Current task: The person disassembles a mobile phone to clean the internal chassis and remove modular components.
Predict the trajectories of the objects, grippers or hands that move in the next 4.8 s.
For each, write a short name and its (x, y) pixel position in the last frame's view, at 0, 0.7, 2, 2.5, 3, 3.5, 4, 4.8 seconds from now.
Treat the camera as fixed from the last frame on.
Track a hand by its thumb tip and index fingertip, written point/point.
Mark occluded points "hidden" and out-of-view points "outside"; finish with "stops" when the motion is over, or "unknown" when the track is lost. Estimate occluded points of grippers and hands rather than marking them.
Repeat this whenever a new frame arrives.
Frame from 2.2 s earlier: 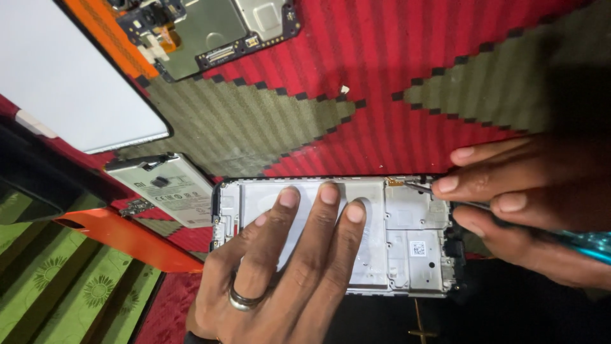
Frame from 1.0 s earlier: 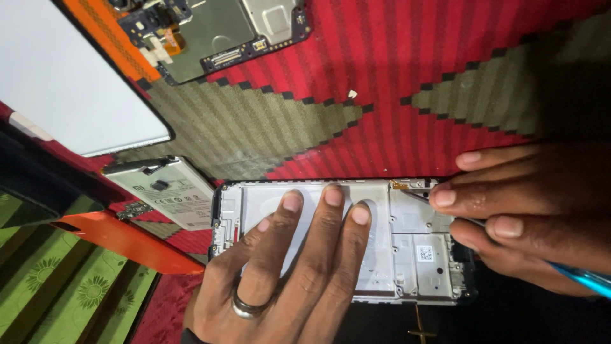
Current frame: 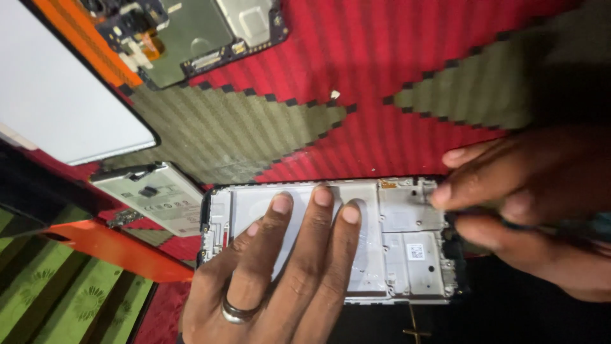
silver phone chassis: (330, 242) (321, 304) (317, 294) (313, 281) (316, 298) (303, 298) (297, 306) (299, 301)
small blue screwdriver: (525, 225) (561, 126) (548, 129) stops
left hand: (320, 231)/(341, 203) (317, 294)/(333, 267) (334, 292)/(329, 269) (323, 282)/(322, 256) (321, 291)/(319, 271) (314, 304)/(316, 273) (313, 307)/(313, 279) (307, 295)/(307, 267)
right hand: (468, 216)/(482, 175) (507, 153)/(605, 116) unknown

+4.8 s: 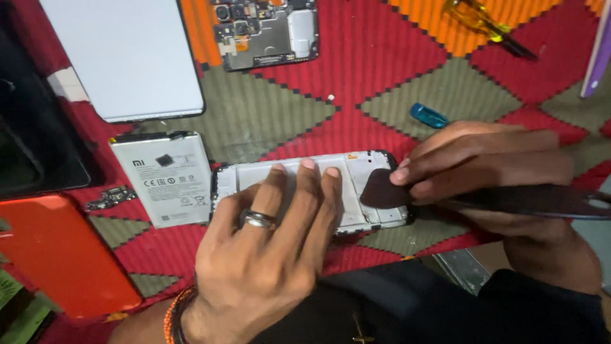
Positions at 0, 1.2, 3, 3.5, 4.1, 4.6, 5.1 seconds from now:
silver phone chassis: (312, 196) (311, 177) (336, 197) (334, 205) (329, 207) (331, 199) (332, 191)
black flat pry scraper: (482, 198) (427, 175) hidden hidden outside outside hidden
yellow screwdriver: (489, 26) (489, 26) hidden hidden (572, 135) (514, 159) (452, 168)
left hand: (317, 194)/(323, 165) (308, 182)/(321, 152) (333, 209)/(348, 170) (329, 215)/(334, 181) (337, 213)/(342, 180) (328, 211)/(344, 172) (337, 179)/(340, 164)
right hand: (437, 198)/(426, 183) (436, 195)/(393, 173) unknown

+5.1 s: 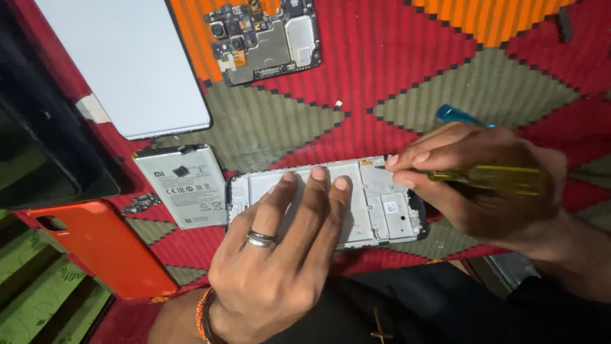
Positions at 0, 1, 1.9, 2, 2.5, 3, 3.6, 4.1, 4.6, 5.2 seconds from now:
silver phone chassis: (325, 204) (325, 200) (325, 199) (325, 199) (324, 199) (325, 199) (325, 200) (324, 199) (326, 211) (327, 233)
yellow screwdriver: (473, 177) (479, 192) (484, 192) (483, 190) (485, 194) (488, 199) (497, 191) (589, 107) (566, 25) (563, 20)
left hand: (332, 191)/(333, 176) (332, 184)/(332, 169) (331, 184)/(334, 169) (330, 183)/(333, 168) (330, 183)/(333, 168) (331, 183)/(331, 169) (331, 185)/(332, 170) (318, 212)/(334, 177) (341, 227)/(339, 185) (354, 261)/(338, 199)
right hand: (407, 176)/(424, 156) (415, 194)/(412, 173) (410, 192)/(415, 171) (409, 191)/(414, 171) (428, 190)/(414, 170) (466, 174)/(415, 169) (421, 188)/(422, 165) (511, 130)/(510, 98) (557, 78)/(569, 55) (382, 202)/(377, 189)

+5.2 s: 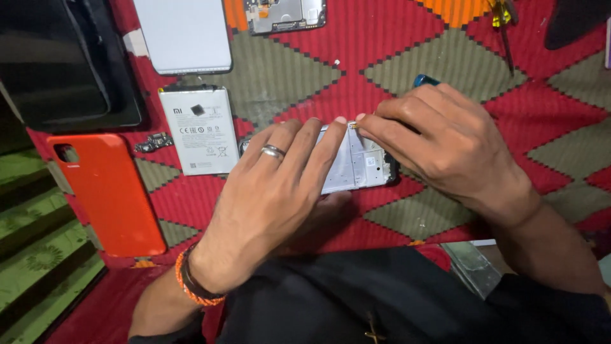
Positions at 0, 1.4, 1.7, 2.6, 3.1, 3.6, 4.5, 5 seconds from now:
silver phone chassis: (321, 161) (322, 165) (317, 168) (331, 169) (334, 169) (340, 180) (358, 196) (378, 200)
thin button flex cable: (351, 124) (365, 155) (366, 164) (379, 166) (379, 171) (375, 163) (402, 167) (396, 168)
left hand: (343, 197)/(334, 116) (325, 178)/(341, 151) (319, 178)/(332, 151) (321, 192)/(327, 156) (311, 185)/(309, 169) (326, 197)/(317, 178) (318, 213)/(332, 166) (354, 236)/(392, 163)
right hand: (369, 138)/(365, 117) (370, 159)/(388, 148) (378, 171)/(386, 164) (385, 166)/(396, 165) (390, 160)/(407, 166) (396, 154)/(421, 132) (446, 159)/(481, 141) (527, 88)/(556, 60)

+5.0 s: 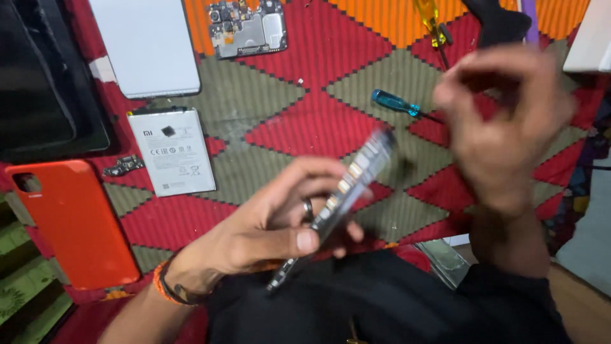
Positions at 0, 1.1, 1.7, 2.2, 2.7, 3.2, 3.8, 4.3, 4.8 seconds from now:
silver phone chassis: (336, 205) (332, 179) (338, 177) (331, 174) (332, 183) (327, 182) (331, 183) (326, 183) (325, 183)
yellow screwdriver: (434, 27) (453, 200) (446, 191) (421, 204) (444, 205) (427, 216) (445, 212) (422, 222) (428, 232)
thin button flex cable: (351, 177) (352, 151) (352, 154) (341, 150) (349, 158) (343, 156) (349, 160) (343, 158) (342, 160)
left hand: (316, 239)/(347, 173) (327, 209)/(337, 121) (332, 206)/(342, 120) (322, 198)/(334, 121) (330, 219)/(345, 128) (325, 216)/(337, 128) (330, 220)/(343, 128) (325, 216)/(334, 129) (323, 218)/(335, 129)
right hand: (447, 102)/(463, 79) (396, 204)/(394, 181) (373, 187)/(377, 166) (357, 186)/(365, 173) (371, 199)/(376, 187) (372, 206)/(376, 188) (375, 201)/(380, 184) (376, 198)/(356, 181) (369, 204)/(359, 197)

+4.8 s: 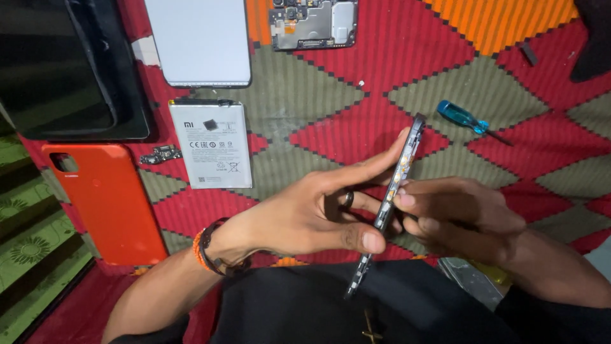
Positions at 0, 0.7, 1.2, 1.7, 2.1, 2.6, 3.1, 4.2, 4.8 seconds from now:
silver phone chassis: (386, 205) (386, 206) (386, 207) (390, 207) (394, 209) (393, 209) (404, 228) (354, 257) (376, 269)
yellow screwdriver: (487, 269) (489, 259) (481, 259) (478, 246) (490, 244) (604, 204) (551, 47) (555, 58) (555, 58)
thin button flex cable: (400, 173) (402, 169) (400, 168) (404, 170) (445, 162) (407, 9) (407, 9) (404, 96) (390, 161)
left hand: (381, 248)/(406, 141) (381, 247)/(404, 142) (383, 250)/(406, 141) (384, 257)/(406, 140) (387, 261)/(413, 146) (386, 244)/(411, 143) (391, 257)/(421, 173) (362, 242)/(368, 203) (390, 223)/(393, 203)
right hand: (419, 222)/(413, 217) (442, 217)/(421, 198) (432, 211)/(407, 202) (444, 207)/(416, 188) (450, 197)/(421, 178) (568, 175)/(528, 159) (539, 89)/(566, 73) (423, 127)/(438, 129) (408, 188)/(433, 190)

